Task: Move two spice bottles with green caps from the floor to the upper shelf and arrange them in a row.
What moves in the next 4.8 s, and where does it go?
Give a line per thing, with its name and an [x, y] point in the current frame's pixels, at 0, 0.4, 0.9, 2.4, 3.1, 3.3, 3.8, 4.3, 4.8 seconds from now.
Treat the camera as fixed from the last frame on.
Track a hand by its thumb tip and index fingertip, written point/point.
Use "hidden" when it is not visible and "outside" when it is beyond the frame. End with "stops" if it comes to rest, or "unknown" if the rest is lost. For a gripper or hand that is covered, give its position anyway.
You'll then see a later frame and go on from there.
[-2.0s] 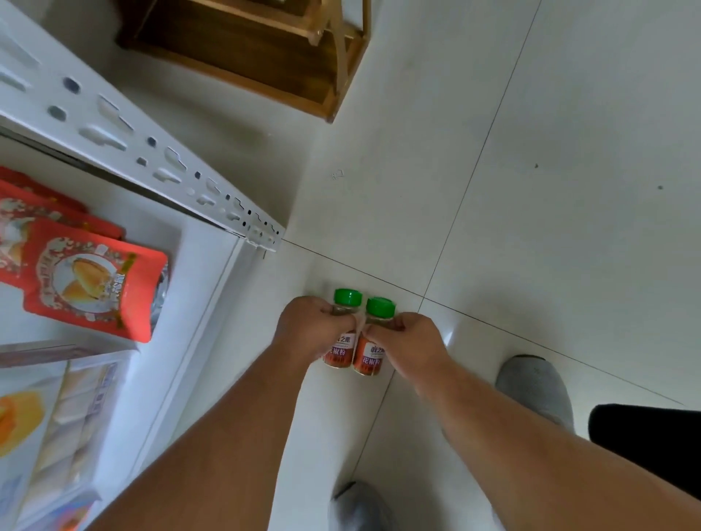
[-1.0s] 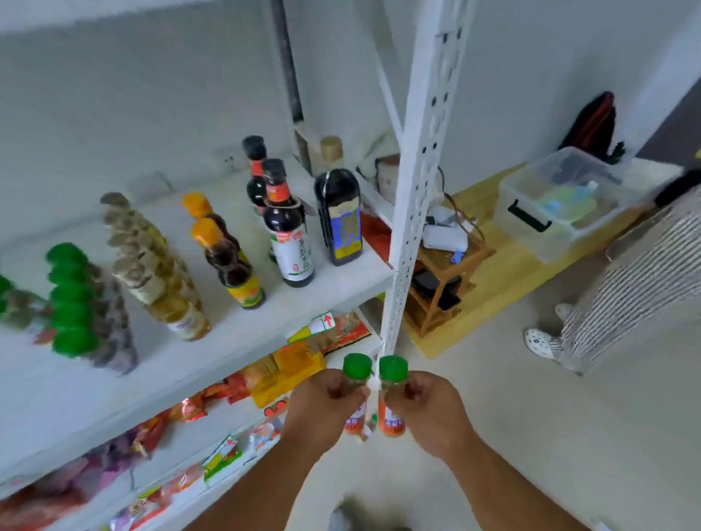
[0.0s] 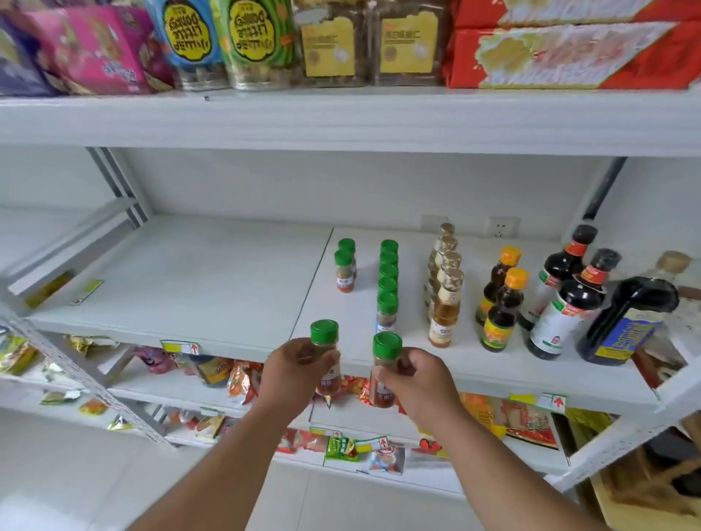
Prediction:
green-capped spice bottle with orange label: [325, 357] [281, 313] [281, 304] stops
green-capped spice bottle with orange label: [386, 369] [322, 322] [319, 307] [328, 310] [338, 287] [339, 281] stops
left hand: [335, 350]/[328, 350] [286, 313]/[279, 307] [286, 309]/[279, 301] [316, 323]/[324, 319] [327, 295]/[335, 297] [329, 291]/[336, 291] [330, 288]/[335, 287] [308, 308]/[316, 308] [269, 325]/[277, 307]
right hand: [376, 366]/[384, 363] [320, 328]/[327, 323] [316, 316]/[324, 309] [341, 325]/[338, 314] [346, 302]/[346, 296] [345, 294]/[347, 290] [346, 291]/[349, 286] [335, 311]/[338, 305] [295, 310]/[291, 309]

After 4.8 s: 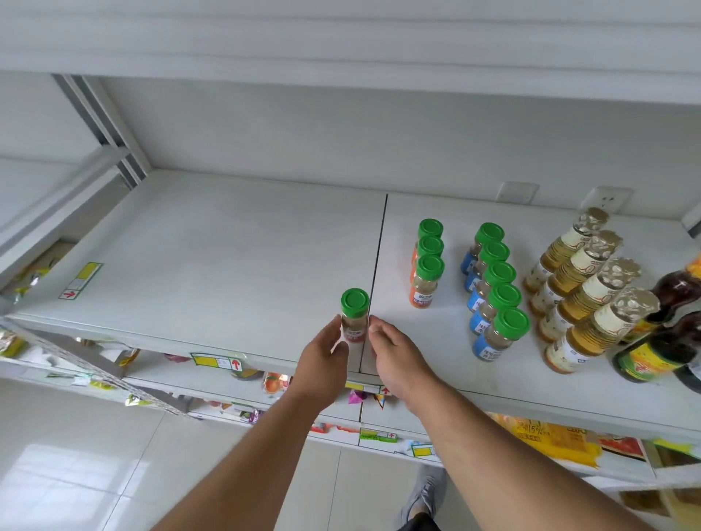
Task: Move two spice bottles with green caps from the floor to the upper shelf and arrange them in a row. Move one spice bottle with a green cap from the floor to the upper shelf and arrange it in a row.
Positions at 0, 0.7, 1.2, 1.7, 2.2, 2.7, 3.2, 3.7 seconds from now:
green-capped spice bottle with orange label: [355, 315] [413, 324] [426, 330] [427, 328] [427, 319] [427, 304] stops
left hand: [339, 344]/[344, 315] [395, 351]/[406, 324] [402, 358]/[401, 329] [403, 357]/[433, 336] [404, 348]/[424, 325] [406, 337]/[427, 313] [407, 332]/[422, 311] [429, 374]/[432, 339]
right hand: [374, 324]/[363, 317] [426, 336]/[419, 322] [447, 344]/[441, 330] [444, 344]/[434, 329] [442, 333]/[434, 319] [439, 317]/[433, 306] [442, 317]/[438, 306] [459, 376]/[444, 360]

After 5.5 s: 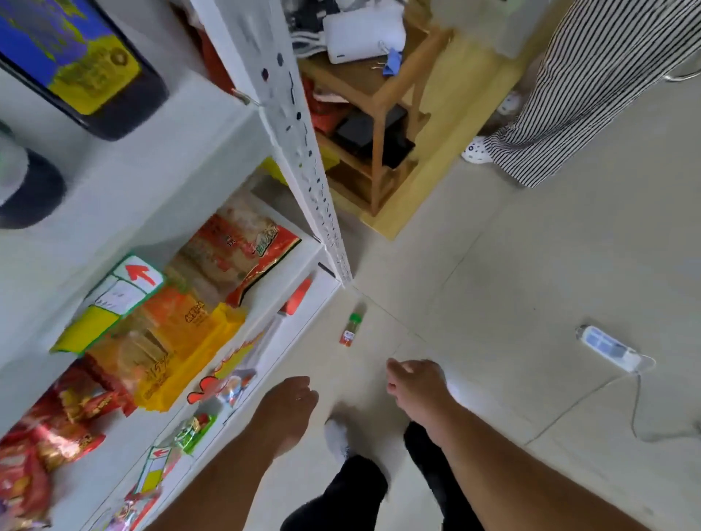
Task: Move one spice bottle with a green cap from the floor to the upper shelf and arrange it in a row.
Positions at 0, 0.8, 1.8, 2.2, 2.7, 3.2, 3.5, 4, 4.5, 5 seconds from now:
green-capped spice bottle with orange label: [350, 330] [352, 329] [336, 350] [147, 487] outside hidden hidden outside outside outside
left hand: [311, 390]/[305, 374] [351, 337]/[340, 330] [357, 400]/[343, 373] outside/[190, 515] outside unknown
right hand: [388, 358]/[386, 382] [353, 320]/[361, 332] [318, 345]/[347, 360] [70, 526]/[147, 500] unknown

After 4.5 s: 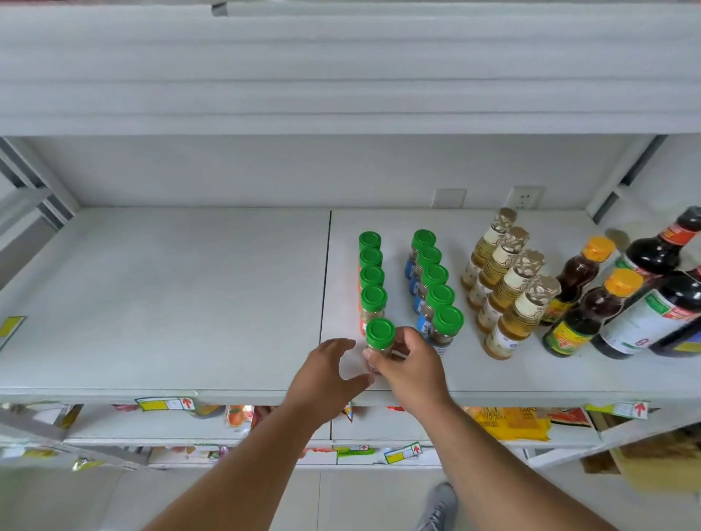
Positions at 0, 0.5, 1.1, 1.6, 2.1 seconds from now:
left hand: [372, 373]/[353, 337] [368, 371]/[352, 340] [358, 373]/[380, 359] [362, 368]/[382, 345] [356, 364]/[372, 340]
right hand: [365, 353]/[381, 341] [399, 377]/[402, 353] [394, 368]/[384, 347] [395, 359]/[386, 338] [389, 357]/[376, 340]

